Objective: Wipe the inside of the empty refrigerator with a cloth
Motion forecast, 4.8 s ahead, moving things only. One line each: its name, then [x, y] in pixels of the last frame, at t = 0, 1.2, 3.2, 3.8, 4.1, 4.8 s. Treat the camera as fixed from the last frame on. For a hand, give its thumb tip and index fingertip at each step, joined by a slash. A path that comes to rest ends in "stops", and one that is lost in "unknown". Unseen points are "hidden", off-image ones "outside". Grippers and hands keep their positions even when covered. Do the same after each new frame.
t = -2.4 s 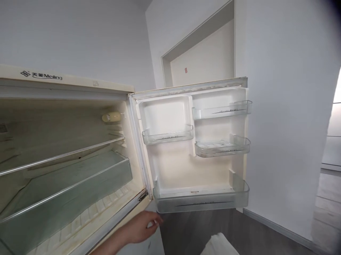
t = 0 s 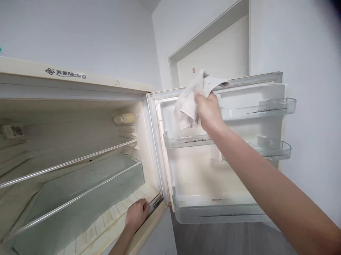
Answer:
white cloth: hidden [181, 118] [211, 103] [207, 124] [197, 133] [189, 130]
refrigerator door with clear shelves: [216, 150] [213, 148] [206, 146] [207, 147] stops
left hand: [146, 203]/[145, 211] [146, 204]/[145, 212] [190, 212]/[186, 209] [187, 209]/[190, 204] [180, 206]/[188, 203] [185, 201]/[180, 206]

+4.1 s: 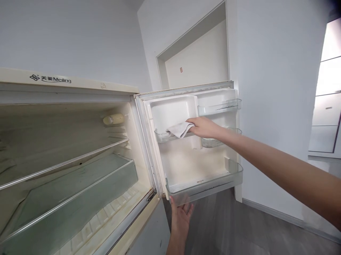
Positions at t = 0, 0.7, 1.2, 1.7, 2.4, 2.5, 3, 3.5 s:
white cloth: [181, 129] [175, 127] [163, 118] [172, 137] [227, 145] [234, 145] [229, 180] [218, 194]
left hand: [170, 195]/[177, 192] [174, 189]/[171, 196] [174, 189]/[172, 195] [174, 190]/[172, 194] [173, 191]/[173, 195] [173, 191]/[173, 195] [174, 202]/[159, 201] [205, 222]/[201, 222]
right hand: [190, 127]/[185, 130] [183, 124]/[182, 124] [165, 124]/[163, 125] [181, 141]/[166, 139] [225, 150]/[231, 147] [227, 149]/[234, 145] [232, 170]/[234, 168] [227, 181]/[225, 178]

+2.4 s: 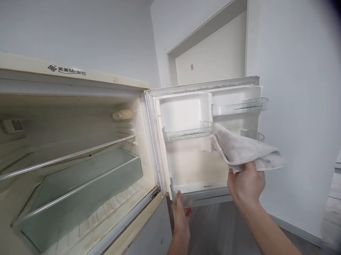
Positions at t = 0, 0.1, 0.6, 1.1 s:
white cloth: [244, 149] [253, 149] [244, 186] [230, 200]
left hand: [179, 190]/[178, 194] [178, 191]/[178, 194] [180, 202]/[164, 200] [214, 229]/[209, 227]
right hand: [241, 154]/[248, 150] [244, 152]/[253, 149] [249, 176]/[251, 174] [241, 188]/[238, 183]

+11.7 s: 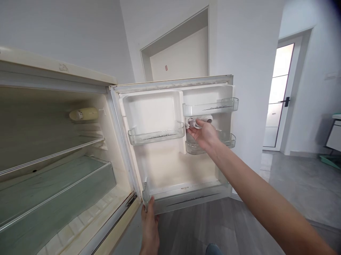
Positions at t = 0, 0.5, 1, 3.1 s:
white cloth: [199, 123] [204, 124] [234, 129] [210, 135]
right hand: [196, 121]/[196, 119] [210, 118]/[210, 114] [233, 130]/[234, 125] [217, 138]/[218, 144]

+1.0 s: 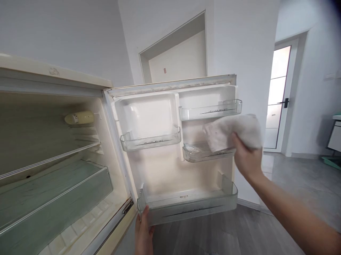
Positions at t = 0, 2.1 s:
white cloth: [232, 132] [208, 138]
right hand: [231, 134]/[232, 128] [215, 141]/[217, 147]

